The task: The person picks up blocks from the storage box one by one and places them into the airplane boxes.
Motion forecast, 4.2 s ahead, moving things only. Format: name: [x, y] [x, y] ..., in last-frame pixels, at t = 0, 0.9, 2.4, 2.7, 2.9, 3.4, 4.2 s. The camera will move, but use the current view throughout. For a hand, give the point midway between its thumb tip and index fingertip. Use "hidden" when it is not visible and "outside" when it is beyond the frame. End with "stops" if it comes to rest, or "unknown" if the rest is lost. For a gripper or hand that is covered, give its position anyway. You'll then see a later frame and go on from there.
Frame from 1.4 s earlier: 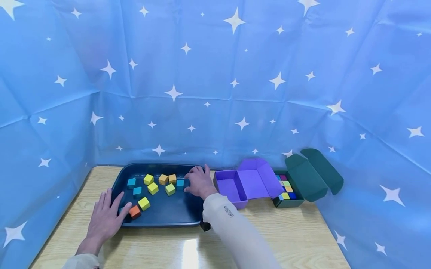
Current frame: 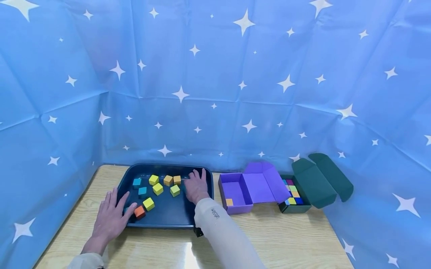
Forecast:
teal block: hidden [189, 185] [237, 196] [236, 198] [236, 200] [236, 202] hidden
right hand: [191, 188] [195, 187] [244, 198] [243, 201] [242, 202] [242, 203] [198, 189]

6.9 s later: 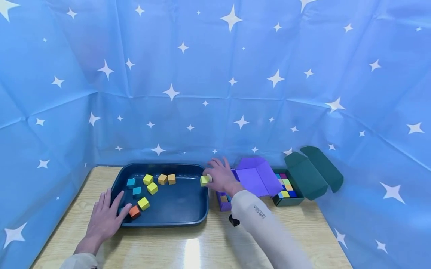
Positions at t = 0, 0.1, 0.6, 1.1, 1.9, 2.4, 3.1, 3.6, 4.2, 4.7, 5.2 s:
pale yellow block: [205, 181] [212, 178] [233, 184] [237, 191] [237, 195] [235, 197] [234, 200] stops
light orange block: [172, 179] [172, 179] [172, 179] [172, 179] [172, 179] [172, 179] [172, 179] [172, 179] [172, 179] [172, 179] [170, 189]
dark blue plastic tray: [160, 196] [160, 196] [160, 196] [160, 196] [160, 196] [160, 196] [160, 196] [160, 199] [160, 203] [160, 208] [161, 208]
right hand: [210, 180] [216, 179] [237, 185] [242, 192] [246, 191] [244, 192] [242, 196] [204, 183] [189, 186] [183, 188] [177, 191]

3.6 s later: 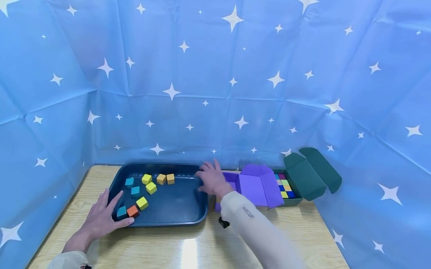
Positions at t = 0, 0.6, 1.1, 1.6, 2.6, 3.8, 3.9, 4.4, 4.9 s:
light orange block: [170, 179] [170, 179] [170, 179] [172, 189] [175, 187] [224, 187] [223, 188] [220, 190] [219, 192]
dark blue plastic tray: [159, 198] [159, 203] [159, 207] stops
right hand: [203, 183] [188, 185] [182, 187] [177, 191] [181, 186] [229, 187] [228, 189] [225, 192] [223, 194]

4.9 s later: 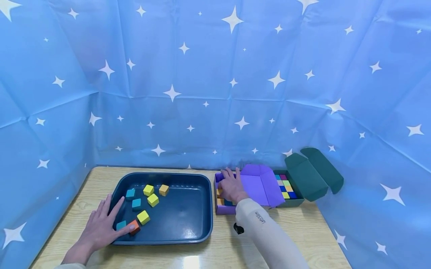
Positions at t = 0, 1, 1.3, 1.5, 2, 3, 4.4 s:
light orange block: [164, 190] [164, 190] [164, 190] [164, 190] [163, 190] [167, 195] [221, 177]
right hand: [224, 195] [214, 181] [190, 184] [179, 187] [170, 188] [173, 190] [228, 178]

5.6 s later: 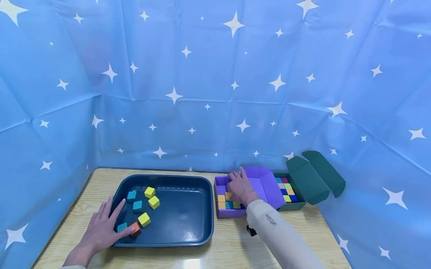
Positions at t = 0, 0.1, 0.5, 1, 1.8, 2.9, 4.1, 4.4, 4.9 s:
yellow block: [154, 203] [154, 203] [154, 203] [154, 203] [154, 203] [154, 202] [172, 194] [188, 189] [210, 180]
right hand: [236, 197] [236, 198] [236, 199] [232, 193] [172, 194] [159, 201] [177, 193] [193, 187] [216, 180]

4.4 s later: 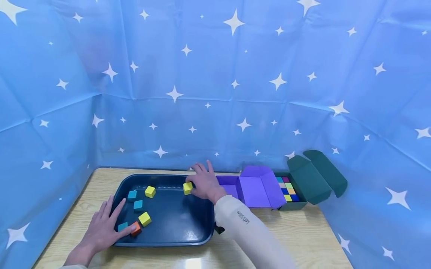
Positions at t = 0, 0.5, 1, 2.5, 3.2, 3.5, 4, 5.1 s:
yellow block: [188, 188] [210, 180] [233, 183] [235, 198] stops
right hand: [193, 187] [216, 179] [240, 182] [243, 198] [215, 185] [183, 192] [157, 206] unknown

